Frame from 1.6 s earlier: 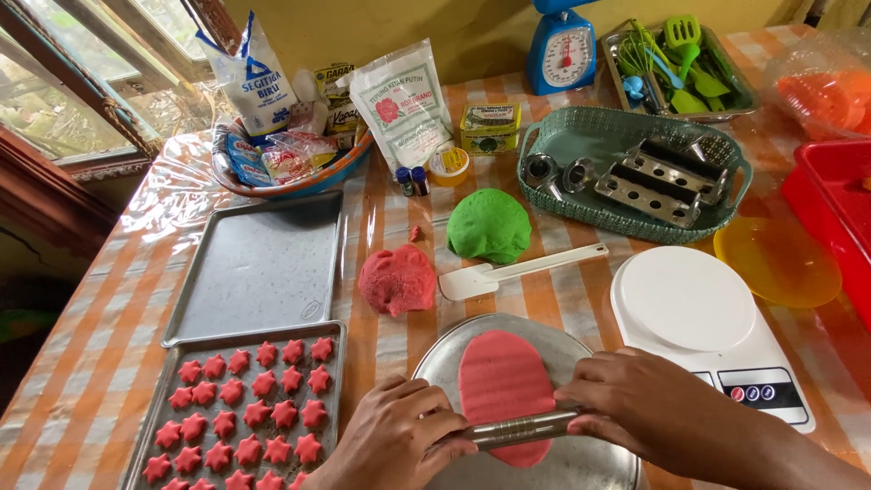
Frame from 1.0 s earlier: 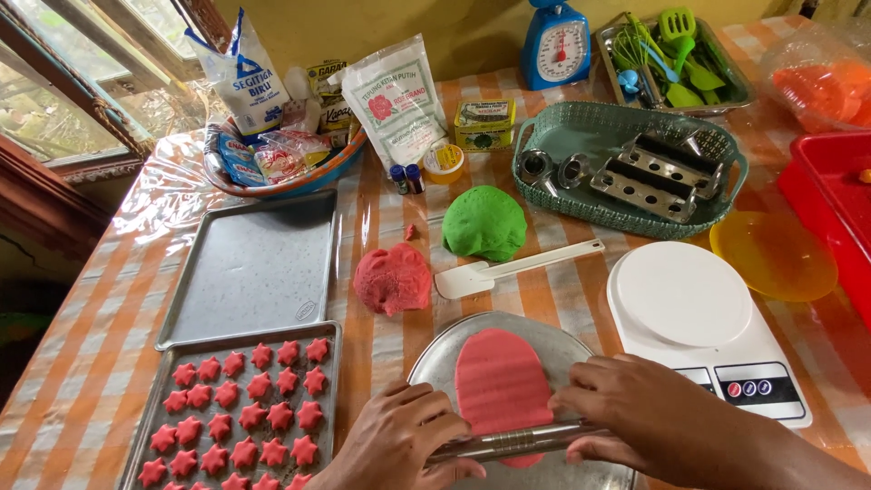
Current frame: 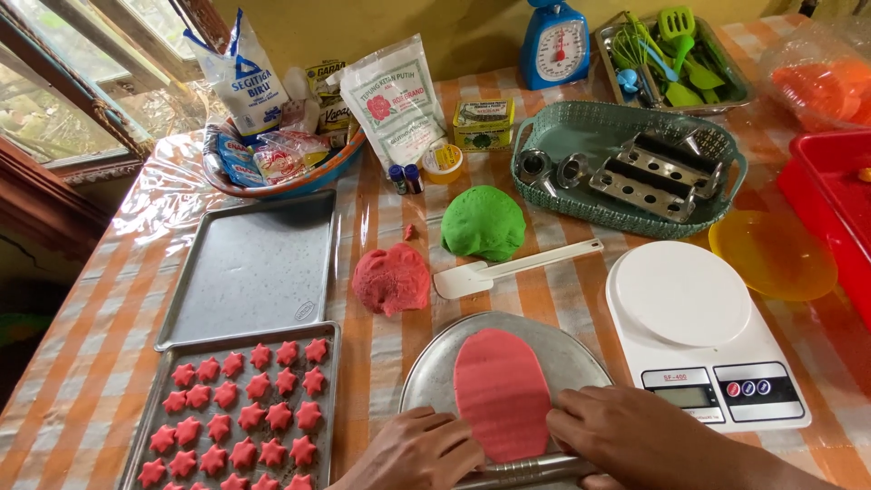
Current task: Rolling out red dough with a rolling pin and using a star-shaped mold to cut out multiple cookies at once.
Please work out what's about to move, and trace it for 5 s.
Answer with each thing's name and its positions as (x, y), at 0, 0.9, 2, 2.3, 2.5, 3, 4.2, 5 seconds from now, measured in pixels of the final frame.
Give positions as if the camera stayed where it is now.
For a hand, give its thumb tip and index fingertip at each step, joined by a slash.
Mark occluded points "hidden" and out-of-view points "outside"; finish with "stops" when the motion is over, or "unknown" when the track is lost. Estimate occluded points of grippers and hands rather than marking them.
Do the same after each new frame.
steel rolling pin: (520, 472) (507, 429) (500, 393) (499, 382) (496, 375) (495, 357) (488, 337) (491, 349)
left hand: (481, 450)/(467, 465) (486, 469)/(460, 416) (469, 413)/(450, 389) (457, 398)/(450, 386) (454, 394)/(442, 366) (443, 373)/(445, 345) (428, 362)/(436, 330) (427, 372)/(437, 345)
right hand: (588, 483)/(572, 443) (563, 451)/(556, 408) (557, 401)/(540, 367) (555, 387)/(555, 374) (556, 380)/(542, 356) (548, 360)/(535, 325) (562, 340)/(536, 315) (558, 347)/(537, 331)

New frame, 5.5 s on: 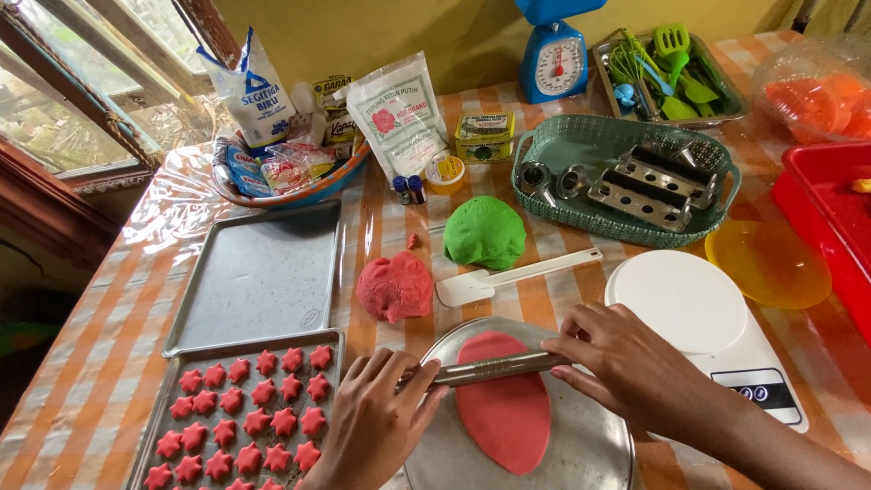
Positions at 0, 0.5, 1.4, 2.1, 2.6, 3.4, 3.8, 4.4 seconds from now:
steel rolling pin: (495, 367) (497, 383) (505, 417) (505, 436) (507, 445) (508, 448) (504, 432) (498, 401)
left hand: (443, 388)/(435, 366) (454, 401)/(449, 383) (465, 435)/(465, 414) (479, 442)/(469, 448) (482, 451)/(464, 452) (485, 456)/(480, 451) (483, 451)/(466, 428) (472, 414)/(456, 402)
right hand: (555, 375)/(547, 359) (554, 389)/(546, 380) (555, 432)/(543, 411) (565, 455)/(554, 438) (556, 453)/(557, 443) (551, 462)/(539, 439) (547, 450)/(536, 425) (545, 401)/(528, 377)

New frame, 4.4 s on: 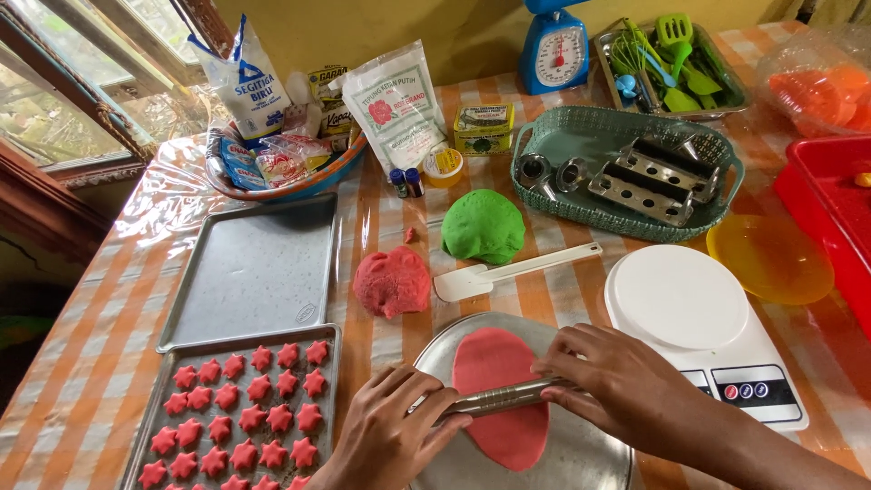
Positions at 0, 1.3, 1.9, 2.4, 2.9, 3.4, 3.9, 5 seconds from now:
steel rolling pin: (498, 399) (490, 375) (491, 356) (497, 367) (494, 353) (495, 347) (487, 336) (493, 369)
flat oval of red dough: (499, 397) (501, 399) (502, 400) (505, 416) stops
left hand: (471, 413)/(456, 400) (459, 388)/(459, 372) (441, 371)/(447, 349) (444, 386)/(448, 355) (441, 370)/(444, 348) (432, 370)/(438, 350) (420, 358)/(434, 331) (454, 390)/(444, 369)
right hand: (546, 399)/(529, 375) (537, 379)/(524, 371) (550, 356)/(531, 336) (552, 381)/(543, 356) (548, 365)/(540, 342) (553, 354)/(546, 340) (575, 335)/(533, 317) (556, 379)/(540, 363)

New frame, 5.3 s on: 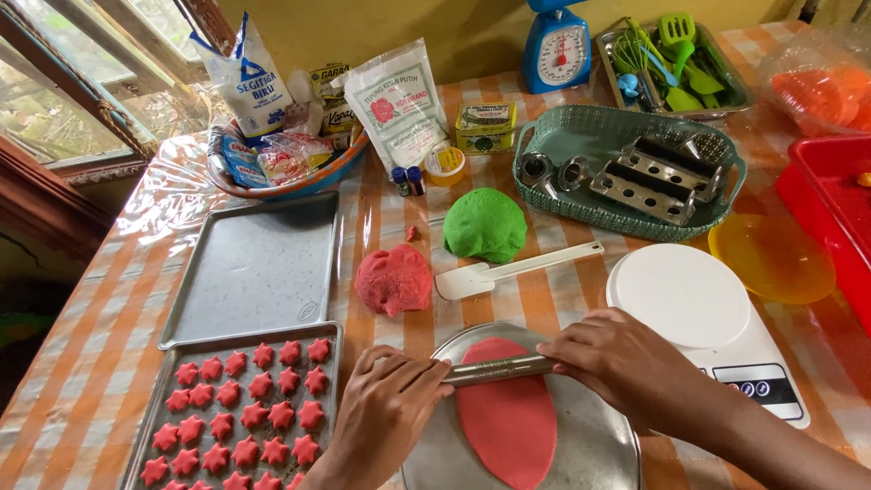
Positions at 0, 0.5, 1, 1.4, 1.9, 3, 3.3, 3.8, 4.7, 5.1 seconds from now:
steel rolling pin: (497, 369) (501, 378) (506, 387) (509, 401) (510, 416) (511, 440) (511, 443) (513, 450) (513, 473) (513, 450)
left hand: (448, 385)/(447, 369) (455, 391)/(456, 374) (456, 393)/(455, 386) (471, 421)/(462, 392) (482, 439)/(453, 422) (488, 462)/(459, 442) (484, 459)/(465, 443) (485, 462)/(462, 447) (477, 442)/(454, 460) (490, 464)/(458, 442)
right hand: (554, 371)/(538, 355) (562, 381)/(539, 367) (559, 388)/(538, 377) (558, 424)/(540, 388) (564, 430)/(568, 417) (569, 460)/(565, 442) (560, 450)/(559, 448) (564, 461)/(563, 451) (570, 489)/(571, 453) (567, 463)/(569, 445)

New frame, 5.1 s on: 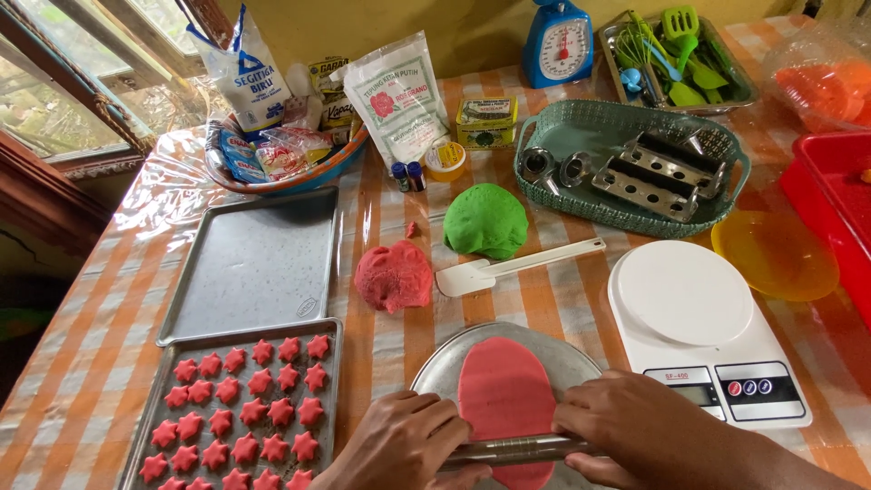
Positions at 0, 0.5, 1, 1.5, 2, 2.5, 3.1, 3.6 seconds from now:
steel rolling pin: (514, 449) (508, 429) (504, 414) (504, 412) (501, 407) (496, 392) (492, 382) (491, 371)
left hand: (492, 464)/(460, 441) (477, 443)/(462, 420) (475, 422)/(456, 411) (480, 428)/(453, 416) (480, 430)/(457, 410) (469, 404)/(453, 387) (461, 403)/(446, 375) (453, 393)/(442, 363)
right hand: (569, 462)/(571, 444) (562, 438)/(558, 420) (547, 424)/(547, 399) (551, 424)/(556, 405) (546, 410)/(540, 392) (543, 398)/(535, 379) (555, 382)/(536, 357) (555, 374)/(529, 335)

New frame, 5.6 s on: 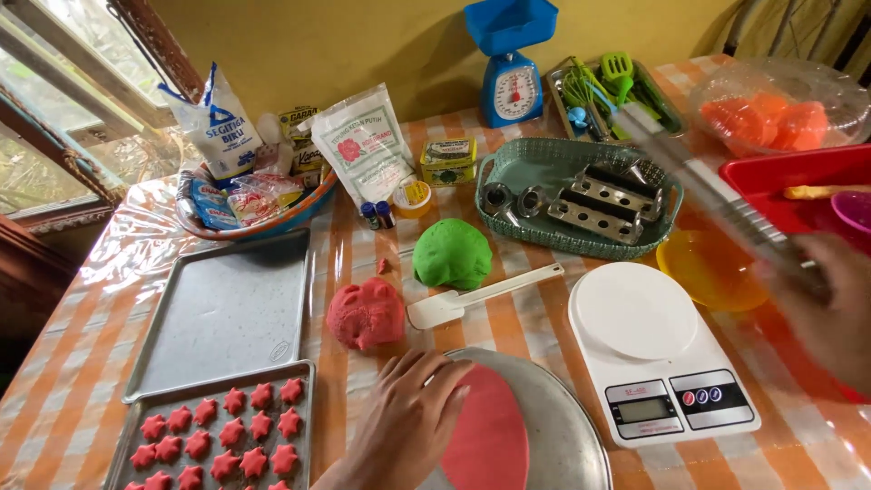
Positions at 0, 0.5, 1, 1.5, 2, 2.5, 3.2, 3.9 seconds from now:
steel rolling pin: (721, 201) (861, 235) hidden hidden hidden hidden hidden hidden
steel multi-star cookie mold: (596, 215) (596, 215) (596, 215) (591, 214) (576, 204) (491, 401) (477, 367) (468, 361)
left hand: (463, 386)/(471, 363) (520, 343)/(524, 344) (512, 352)/(511, 359) (440, 393)/(440, 398) (432, 380)/(434, 359) (458, 432)/(462, 378) (449, 403)/(443, 351) (447, 396)/(432, 344)

